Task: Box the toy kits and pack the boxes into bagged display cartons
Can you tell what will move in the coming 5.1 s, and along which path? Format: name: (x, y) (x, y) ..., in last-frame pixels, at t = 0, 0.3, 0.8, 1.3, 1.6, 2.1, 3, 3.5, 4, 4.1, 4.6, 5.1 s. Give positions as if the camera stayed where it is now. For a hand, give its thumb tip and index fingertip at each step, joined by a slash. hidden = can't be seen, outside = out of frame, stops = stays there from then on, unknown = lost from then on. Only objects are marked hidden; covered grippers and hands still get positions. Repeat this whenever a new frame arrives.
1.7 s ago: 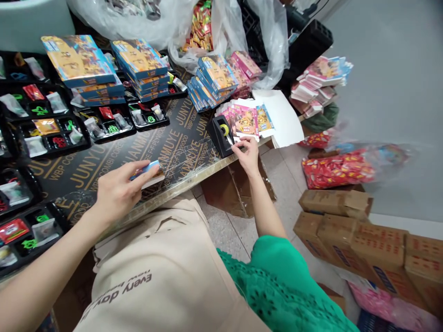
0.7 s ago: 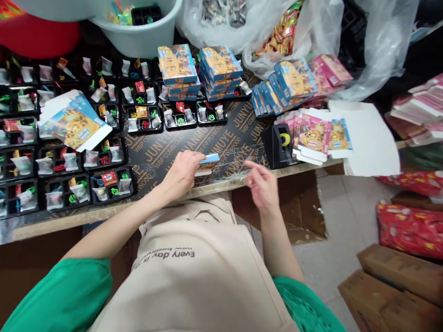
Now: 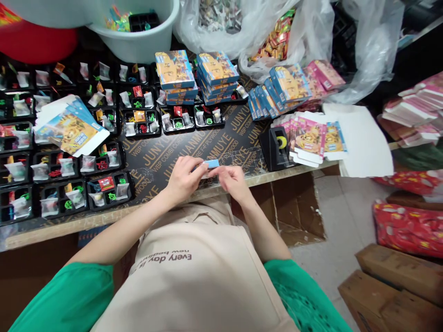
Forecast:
blue toy box: (210, 169) (205, 170) (190, 155) (176, 165) (175, 161) (178, 165) (197, 170) (198, 173) (201, 174) (198, 174) (200, 175) (210, 163)
black tray of toys: (208, 117) (208, 117) (212, 121) (217, 139) (214, 143) (206, 164) (202, 158) hidden hidden hidden hidden hidden
left hand: (203, 168)/(208, 167) (190, 170)/(202, 169) (202, 169)/(199, 149) (182, 177)/(196, 146) (184, 172)/(187, 145) (193, 181)/(190, 144) (197, 174)/(202, 150) (189, 164)/(188, 158) (194, 173)/(192, 174) (194, 172)/(193, 173) (189, 173)/(191, 175) (202, 164)/(213, 158)
right hand: (221, 162)/(211, 176) (214, 132)/(221, 117) (219, 133)/(219, 130) (216, 154)/(220, 128) (216, 156)/(214, 128) (208, 177)/(196, 149) (219, 140)/(203, 142) (212, 151)/(209, 147) (214, 161)/(209, 165) (208, 165)/(208, 163) (211, 166)/(211, 164) (289, 158)/(286, 158)

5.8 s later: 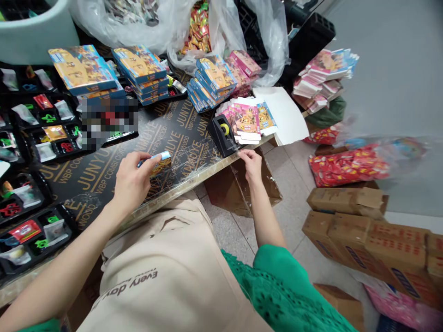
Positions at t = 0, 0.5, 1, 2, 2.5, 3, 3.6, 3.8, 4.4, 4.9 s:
blue toy box: (157, 164) (156, 160) (156, 159) (74, 54) (69, 54) stops
bunch of flat pink boxes: (244, 121) (244, 121) (244, 121) (244, 116) (243, 115) (249, 117) (183, 126) (175, 127) stops
left hand: (146, 166)/(161, 158) (147, 163)/(155, 153) (153, 164)/(159, 158) (101, 98)/(97, 77) (115, 158)/(117, 147) (122, 165)/(125, 156) (108, 169)/(112, 161) (108, 166)/(114, 149) (137, 196)/(138, 163) (105, 169)/(116, 166)
right hand: (238, 150)/(238, 153) (196, 159)/(191, 158) (162, 159)/(157, 169) (245, 121)/(260, 112) (240, 125)/(254, 113) (260, 118)/(271, 109) (190, 129)/(196, 124) (177, 133)/(182, 130) (127, 174)/(137, 163) (136, 168)/(137, 164)

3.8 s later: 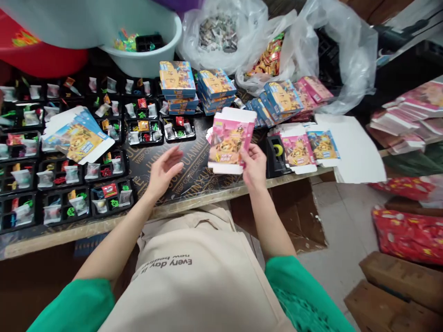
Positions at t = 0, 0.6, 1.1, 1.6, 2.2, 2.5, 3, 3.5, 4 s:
pink toy box: hidden (191, 172) (188, 170) (186, 173) (185, 175) (190, 178) (197, 180) (198, 175) (198, 172)
left hand: (181, 163)/(184, 150) (195, 194)/(198, 165) (178, 165)/(182, 164) (175, 171)/(172, 162) (177, 173)/(177, 171) (177, 183)/(185, 181) (189, 177)/(202, 171) (191, 175)/(202, 170) (191, 171)/(199, 162)
right hand: (236, 148)/(239, 146) (197, 174)/(199, 166) (195, 170)/(195, 167) (201, 164)/(199, 159) (196, 164)/(196, 163) (199, 173)/(196, 172) (288, 170)/(288, 168) (288, 177)/(287, 180) (238, 180)/(232, 174)

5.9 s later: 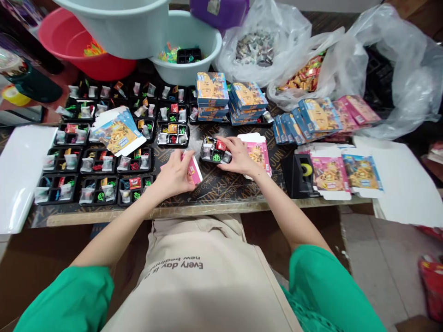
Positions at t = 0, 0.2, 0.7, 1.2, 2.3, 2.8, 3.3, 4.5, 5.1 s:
pink toy box: (184, 172) (190, 170) (200, 183) (205, 180) (214, 186) (214, 190) (213, 190) (220, 182) (224, 182)
black tray of toys: (216, 151) (223, 161) (227, 184) hidden (216, 177) hidden hidden hidden hidden
left hand: (193, 183)/(196, 152) (197, 182)/(195, 153) (212, 197)/(215, 167) (221, 192)/(220, 160) (206, 173)/(212, 175) (207, 180)/(209, 177) (205, 180)/(204, 176) (214, 181)/(227, 173) (210, 182)/(233, 178)
right hand: (219, 165)/(216, 137) (226, 176)/(223, 146) (221, 197)/(212, 166) (230, 170)/(223, 165) (228, 170)/(232, 157) (219, 174)/(226, 163) (225, 180)/(226, 175) (280, 187)/(278, 178) (318, 196)/(317, 199)

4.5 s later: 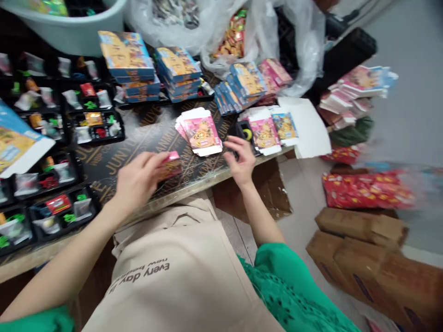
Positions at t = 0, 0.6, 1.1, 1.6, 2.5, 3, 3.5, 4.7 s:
pink toy box: (165, 167) (169, 165) (170, 163) (168, 161) (161, 127) stops
left hand: (163, 168)/(173, 155) (160, 170)/(182, 158) (161, 165)/(174, 153) (160, 165)/(168, 156) (168, 152)/(173, 142) (173, 178)/(175, 149) (153, 159)/(155, 156) (157, 170)/(156, 166)
right hand: (227, 154)/(225, 147) (260, 154)/(260, 156) (259, 157)/(256, 160) (172, 164)/(163, 165) (195, 136)/(201, 120) (176, 162)/(182, 133) (169, 161)/(171, 155) (177, 162)/(174, 162)

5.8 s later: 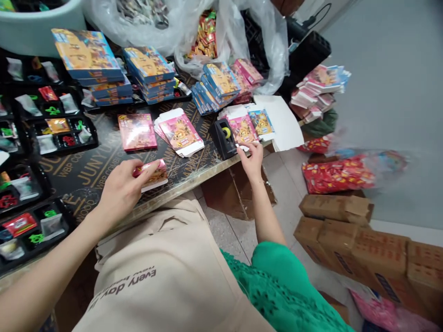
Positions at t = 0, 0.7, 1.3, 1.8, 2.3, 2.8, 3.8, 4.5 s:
pink toy box: (152, 175) (150, 171) (148, 168) (153, 166) (125, 172) (127, 176) (112, 172) (127, 181)
black tray of toys: (64, 135) (64, 135) (64, 135) (64, 135) (58, 128) (63, 137) (154, 157) (161, 171)
left hand: (138, 176)/(157, 162) (138, 172)/(147, 161) (139, 172)/(146, 163) (148, 168)/(155, 167) (138, 184)/(143, 175) (146, 189)/(148, 164) (134, 184)/(112, 146) (149, 190)/(142, 157)
right hand: (237, 147)/(239, 142) (236, 156)/(237, 159) (156, 169)/(146, 174) (173, 146)/(171, 164) (78, 149)/(61, 110) (80, 149)/(45, 115) (164, 171)/(144, 142) (159, 186)/(136, 160)

